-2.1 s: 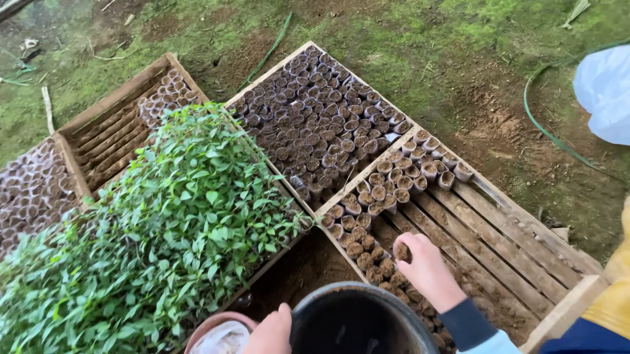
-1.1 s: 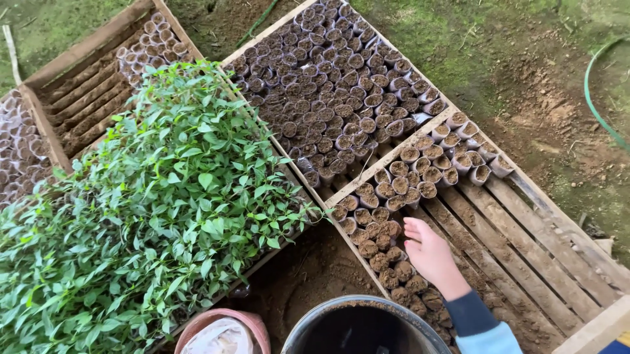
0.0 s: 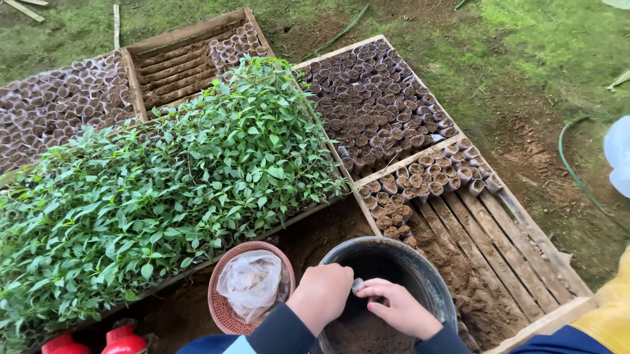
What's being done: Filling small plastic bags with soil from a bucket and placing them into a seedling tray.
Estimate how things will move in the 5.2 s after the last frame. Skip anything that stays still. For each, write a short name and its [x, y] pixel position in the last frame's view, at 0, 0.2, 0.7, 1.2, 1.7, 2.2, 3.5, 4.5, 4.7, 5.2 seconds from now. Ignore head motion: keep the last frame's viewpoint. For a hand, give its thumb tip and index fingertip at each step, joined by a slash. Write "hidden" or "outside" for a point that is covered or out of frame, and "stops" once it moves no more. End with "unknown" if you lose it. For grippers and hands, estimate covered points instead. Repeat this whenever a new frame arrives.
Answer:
small plastic soil bag: [357, 286] [362, 295] [367, 299] [376, 302] [374, 296] [371, 295] [377, 285] [374, 294] [376, 292] [370, 268]
left hand: [337, 290]/[338, 288] [345, 296]/[350, 280] [355, 292]/[368, 278] [370, 302]/[375, 283] [370, 294]/[373, 276] [366, 287]/[371, 279] [370, 291]/[372, 287] [371, 294]/[364, 288] [364, 293]/[367, 288] [359, 275]/[363, 275]
right hand: [373, 307]/[359, 299] [379, 317]/[367, 311] [381, 313]/[373, 306] [385, 308]/[390, 303] [373, 311]/[383, 311] [378, 303]/[377, 307] [386, 290]/[378, 294] [376, 300]/[375, 304] [382, 298]/[381, 302] [364, 291]/[363, 271]

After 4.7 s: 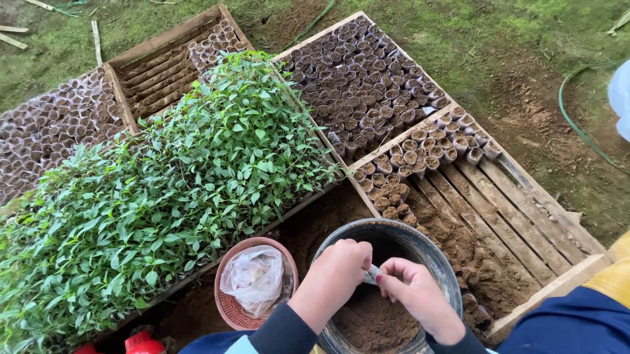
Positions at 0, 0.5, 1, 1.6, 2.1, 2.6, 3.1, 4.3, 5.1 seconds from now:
small plastic soil bag: [372, 274] [363, 252] [362, 256] [364, 261] [365, 269] [366, 268] [366, 265] [370, 260] [372, 251]
left hand: [359, 277]/[361, 271] [352, 260]/[357, 259] [349, 260]/[350, 259] [348, 268]/[352, 266] [357, 274]/[361, 263] [359, 278]/[366, 262] [361, 277]/[370, 264] [363, 265]/[379, 251] [368, 267]/[377, 239]
right hand: [379, 279]/[379, 284] [367, 274]/[365, 255] [363, 312]/[359, 304] [404, 227]/[395, 236] [399, 219]/[389, 241] [398, 223]/[390, 250] [406, 227]/[393, 243] [377, 256]/[378, 241] [394, 249]/[381, 231]

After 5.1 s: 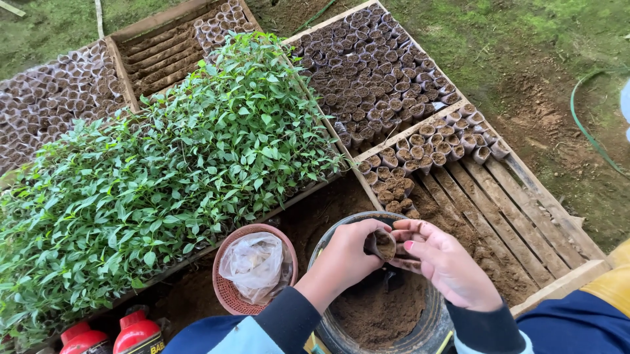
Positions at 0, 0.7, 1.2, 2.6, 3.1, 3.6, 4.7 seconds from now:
small plastic soil bag: [382, 245] [388, 240] [371, 254] [374, 259] [383, 262] [378, 262] [383, 266]
left hand: [378, 260]/[389, 233] [391, 256]/[396, 231] [373, 273]/[378, 253] [371, 286]/[374, 258] [379, 285]/[384, 256] [380, 286]/[383, 258] [376, 280]/[384, 238]
right hand: [405, 244]/[392, 225] [365, 281]/[363, 267] [382, 253]/[376, 258] [380, 260]/[391, 252] [399, 231]/[406, 237] [414, 226]/[400, 254] [386, 288]/[373, 257]

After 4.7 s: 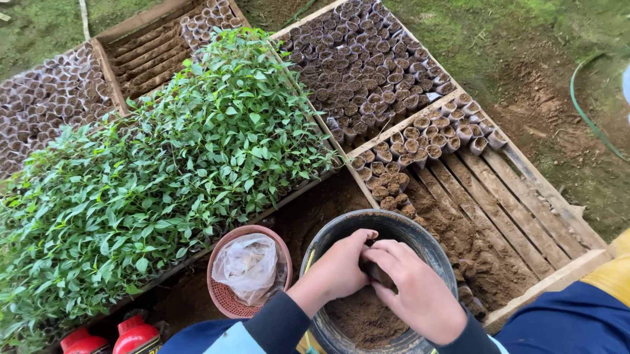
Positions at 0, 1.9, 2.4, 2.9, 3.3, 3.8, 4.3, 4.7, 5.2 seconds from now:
small plastic soil bag: [373, 265] [411, 192] stops
small plastic soil bag: hidden hidden hidden hidden [377, 283] [376, 280] [375, 274] stops
right hand: [375, 287]/[362, 257] [368, 271]/[365, 263] [360, 259]/[370, 258] [362, 304]/[371, 286] [387, 288]/[379, 273] [395, 283]/[383, 268] [389, 270]/[385, 260] [383, 269]/[385, 273] [389, 267]/[384, 267]

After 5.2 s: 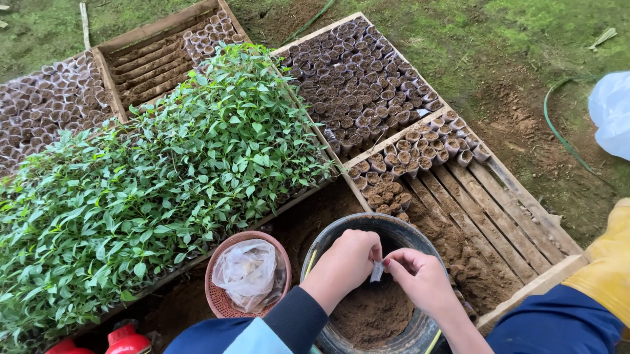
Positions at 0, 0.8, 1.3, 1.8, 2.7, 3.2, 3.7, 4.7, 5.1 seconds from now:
small plastic soil bag: [378, 269] [377, 272] [377, 267] [373, 266] [373, 245] [368, 259] [362, 259] [368, 259] [371, 261]
left hand: [367, 264]/[375, 263] [366, 259]/[374, 250] [373, 268]/[375, 267] [368, 261]/[369, 256] [369, 254]/[362, 258] [362, 256]/[365, 253] [355, 256]/[354, 254] [355, 263]/[366, 259] [365, 261]/[364, 254]
right hand: [388, 265]/[383, 266] [393, 271]/[385, 262] [387, 281]/[383, 274] [391, 273]/[379, 258] [375, 298]/[375, 292] [364, 302]/[362, 294] [404, 221]/[399, 232] [411, 208]/[403, 222] [406, 209]/[397, 230]

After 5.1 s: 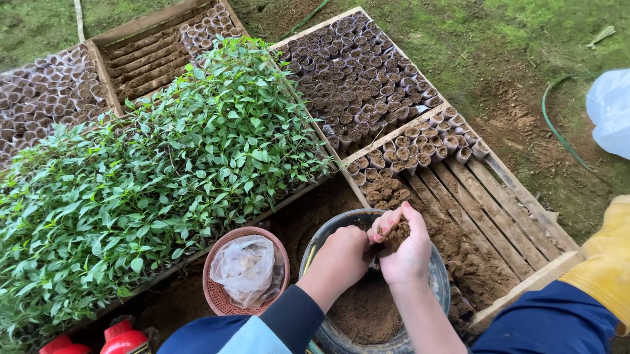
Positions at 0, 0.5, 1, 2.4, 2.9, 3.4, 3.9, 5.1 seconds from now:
small plastic soil bag: [372, 258] [370, 250] [373, 255] [377, 258] [381, 263] [382, 261] [381, 262] [384, 266]
left hand: [366, 257]/[365, 250] [356, 256]/[364, 255] [362, 263]/[368, 253] [368, 273]/[385, 234] [370, 277]/[380, 257] [373, 274]/[380, 258] [375, 273]/[382, 257] [380, 285]/[385, 260]
right hand: [408, 205]/[399, 226] [361, 168]/[388, 187] [408, 204]/[406, 228] [386, 258]/[383, 249] [418, 218]/[408, 229] [399, 230]/[414, 241] [388, 260]/[400, 257] [412, 224]/[416, 247]

